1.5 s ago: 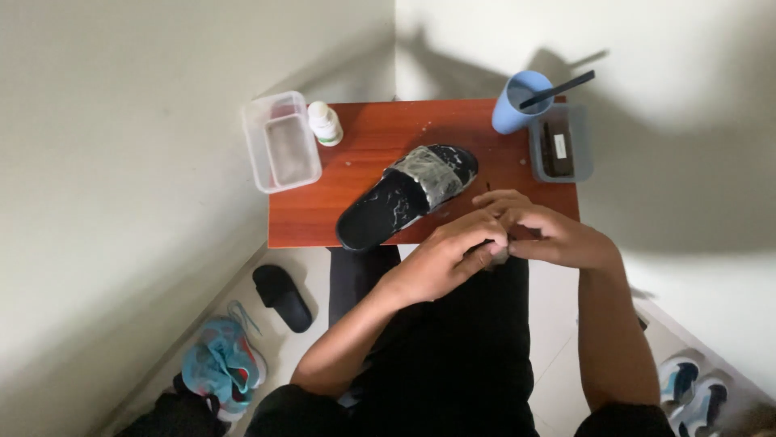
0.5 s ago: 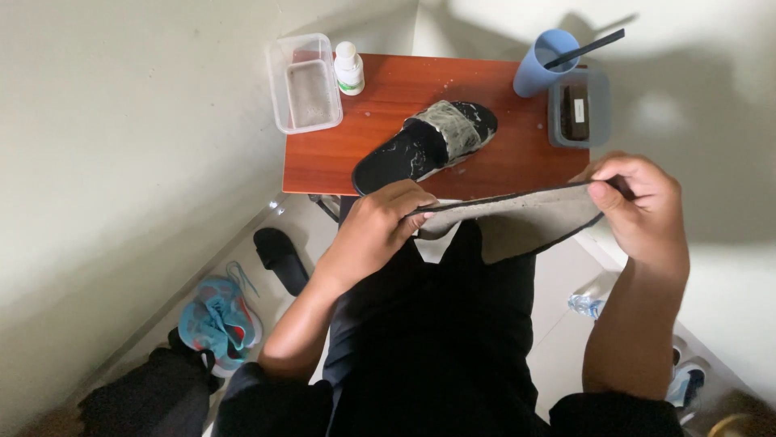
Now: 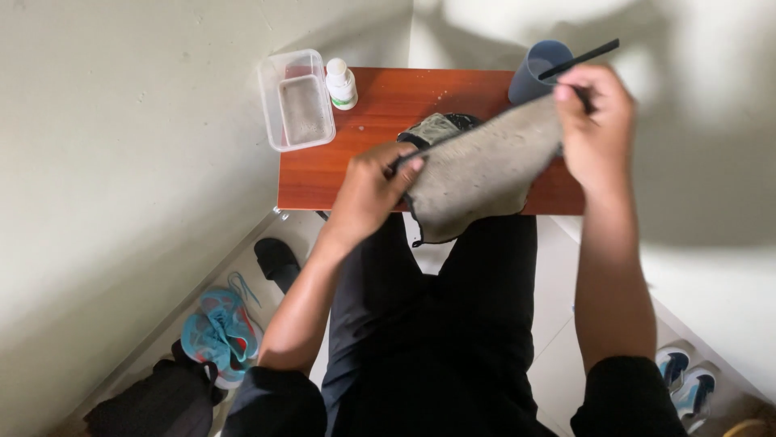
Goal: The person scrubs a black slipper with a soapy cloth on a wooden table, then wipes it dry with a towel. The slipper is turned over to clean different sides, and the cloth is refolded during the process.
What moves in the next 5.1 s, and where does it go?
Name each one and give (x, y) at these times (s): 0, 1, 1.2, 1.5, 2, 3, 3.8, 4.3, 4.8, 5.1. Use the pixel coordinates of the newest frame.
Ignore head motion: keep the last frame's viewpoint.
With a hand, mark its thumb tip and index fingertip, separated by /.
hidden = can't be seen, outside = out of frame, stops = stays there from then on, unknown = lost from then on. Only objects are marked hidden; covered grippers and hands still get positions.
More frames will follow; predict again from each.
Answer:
grey-green cloth with black trim: (479, 172) (447, 154) (446, 154) (441, 153) (440, 147) (448, 151) (451, 148) (451, 144) (449, 152) (444, 160)
left hand: (422, 164)/(421, 157) (430, 153)/(435, 127) (418, 143)/(425, 129) (412, 137)/(413, 136) (411, 146)/(403, 140) (429, 163)/(432, 123) (419, 145)/(406, 128) (406, 124)/(407, 122) (421, 143)/(399, 116) (423, 220)/(395, 158)
right hand: (562, 90)/(560, 82) (431, 153)/(430, 124) (428, 163)/(438, 125) (429, 165)/(445, 128) (431, 163)/(448, 127) (458, 146)/(486, 121) (450, 158)/(478, 142) (445, 160)/(477, 141) (430, 212)/(456, 182) (450, 212)/(449, 202)

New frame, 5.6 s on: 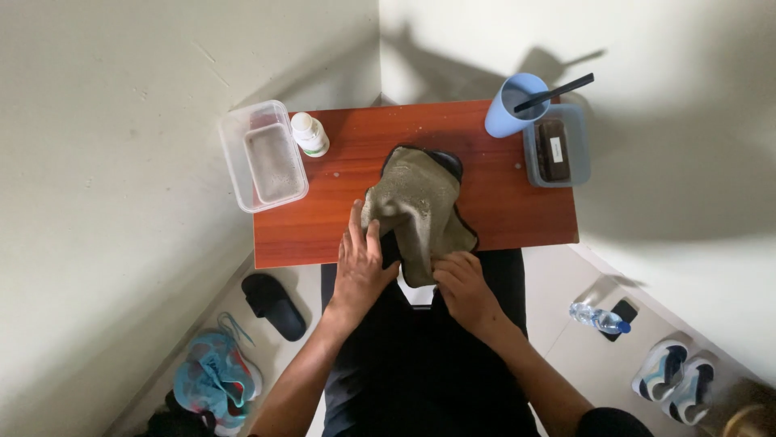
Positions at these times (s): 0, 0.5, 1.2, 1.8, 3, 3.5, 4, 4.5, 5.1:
black slide slipper: (398, 216) (398, 211) (396, 204) (397, 194) (381, 186) stops
grey-green cloth with black trim: (421, 212) (469, 239) (492, 196) (480, 199) (467, 203) (497, 197) (487, 219) (444, 170) (423, 205)
left hand: (397, 267)/(374, 222) (390, 262)/(369, 218) (381, 262)/(373, 216) (395, 259)/(379, 216) (413, 246)/(393, 212) (476, 210)/(477, 210) (488, 211)/(483, 199) (381, 243)/(362, 206) (378, 243)/(363, 206)
right hand: (436, 278)/(434, 279) (541, 264)/(543, 256) (501, 177)/(508, 159) (455, 191)/(452, 169) (483, 190)/(479, 178) (539, 187)/(543, 195) (483, 210)/(490, 206) (449, 154)/(450, 142) (414, 200)/(410, 191)

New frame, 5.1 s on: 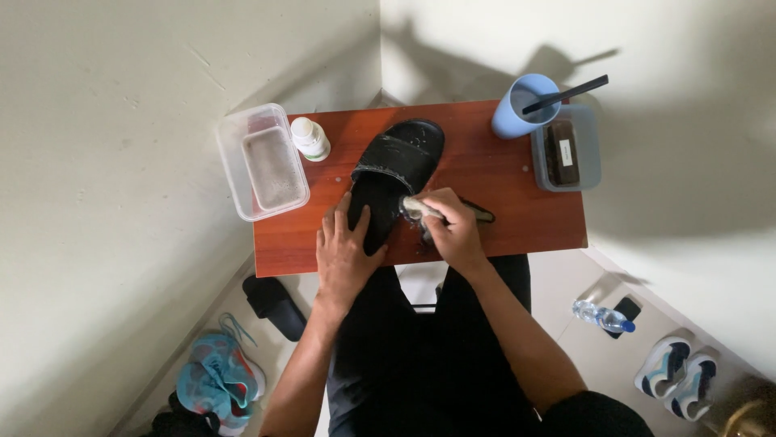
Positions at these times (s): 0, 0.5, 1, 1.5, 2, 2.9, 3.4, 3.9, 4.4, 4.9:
grey-green cloth with black trim: (429, 212) (458, 200) (497, 210) (457, 221) (486, 230) (486, 201) (451, 177) (437, 196) (464, 177) (451, 230)
left hand: (382, 251)/(367, 212) (391, 248)/(373, 216) (460, 237)/(459, 221) (443, 225)/(447, 215) (497, 257)/(474, 221) (397, 213)/(387, 206) (384, 248)/(356, 211) (382, 255)/(356, 210) (377, 246)/(337, 211) (387, 240)/(341, 210)
right hand: (419, 208)/(415, 198) (472, 178)/(479, 170) (521, 182)/(526, 177) (471, 216)/(457, 204) (491, 207)/(505, 228) (519, 162)/(516, 176) (392, 168)/(400, 169) (428, 211)/(433, 226) (455, 159)/(455, 164) (406, 239)/(419, 249)

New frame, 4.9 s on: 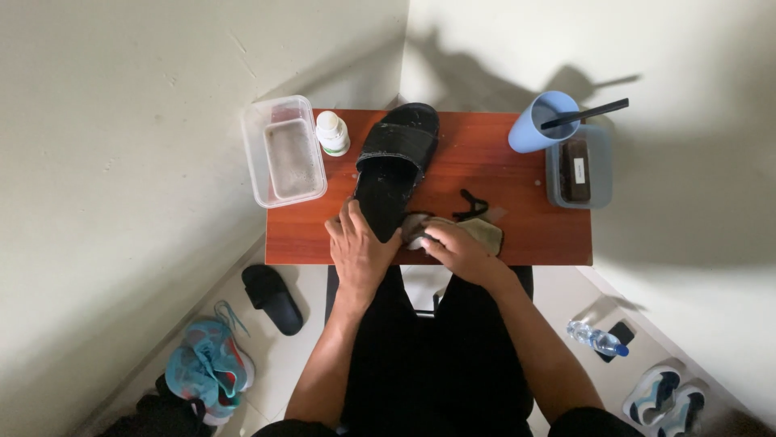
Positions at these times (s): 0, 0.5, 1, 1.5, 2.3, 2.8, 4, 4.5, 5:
black slide slipper: (392, 177) (392, 175) (393, 171) (395, 180) (395, 182) (394, 180) (409, 176) (410, 182) (410, 184)
grey-green cloth with black trim: (463, 232) (468, 201) (471, 206) (448, 219) (472, 216) (448, 220) (459, 204) (470, 192) (472, 162)
left hand: (398, 237)/(356, 202) (403, 237)/(354, 208) (406, 234)/(357, 206) (401, 239)/(361, 211) (440, 230)/(442, 227) (401, 244)/(375, 207) (379, 231)/(369, 200) (372, 237)/(367, 213) (373, 241)/(373, 218)
right hand: (418, 236)/(430, 248) (467, 179)/(466, 167) (430, 189)/(421, 182) (454, 214)/(448, 202) (510, 205)/(538, 189) (457, 198)/(456, 192) (435, 179)/(429, 169) (490, 152)/(487, 141) (444, 151)/(434, 145)

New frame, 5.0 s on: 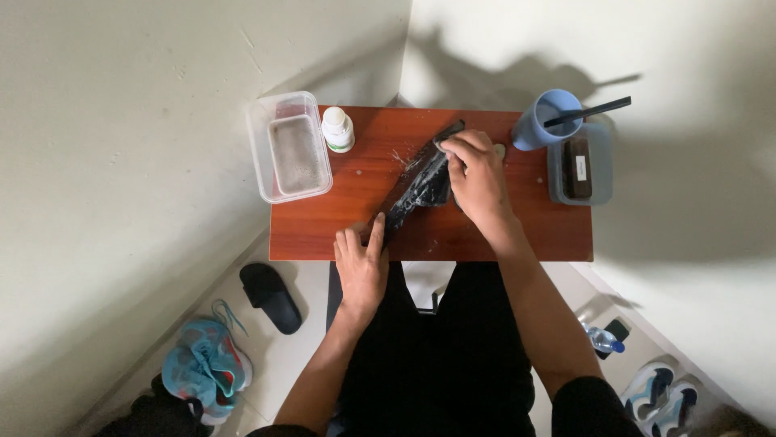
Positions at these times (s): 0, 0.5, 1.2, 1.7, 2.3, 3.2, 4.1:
grey-green cloth with black trim: (479, 164) (466, 182) (485, 191) (492, 194) (461, 176) (462, 196) (498, 206)
right hand: (452, 152)/(442, 146) (468, 173)/(448, 177) (487, 212)/(479, 197) (467, 209)/(457, 205) (442, 151)/(441, 150) (407, 215)/(401, 222) (476, 240)/(478, 224)

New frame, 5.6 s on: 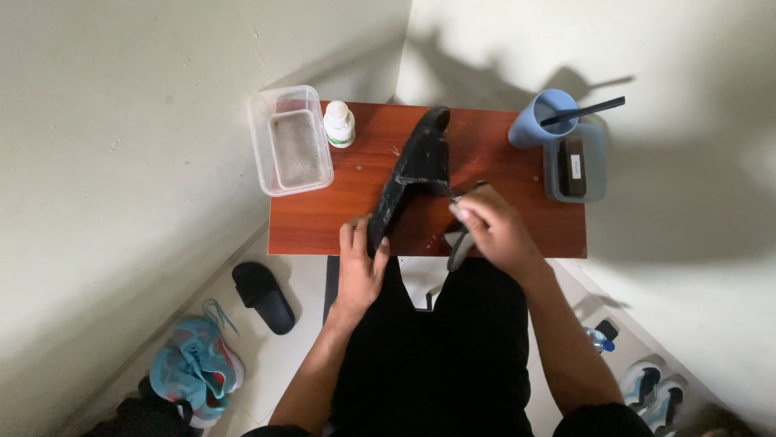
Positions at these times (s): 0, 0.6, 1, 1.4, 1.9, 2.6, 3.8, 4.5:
black slide slipper: (409, 178) (419, 182) (419, 180) (419, 180) (419, 180) (416, 182) (451, 183) (452, 183)
grey-green cloth with black trim: (463, 228) (509, 207) (484, 217) (402, 206) (439, 228) (501, 207) (518, 192) (472, 221)
left hand: (387, 240)/(372, 215) (426, 238)/(411, 223) (444, 232)/(440, 231) (379, 225)/(377, 216) (411, 230)/(414, 213) (434, 240)/(392, 209) (412, 241)/(410, 223) (418, 242)/(410, 230)
right hand: (462, 212)/(455, 206) (552, 177)/(555, 161) (544, 188)/(543, 170) (399, 227)/(418, 179) (475, 230)/(475, 227) (520, 190)/(525, 183) (520, 172)/(525, 157) (443, 241)/(430, 231)

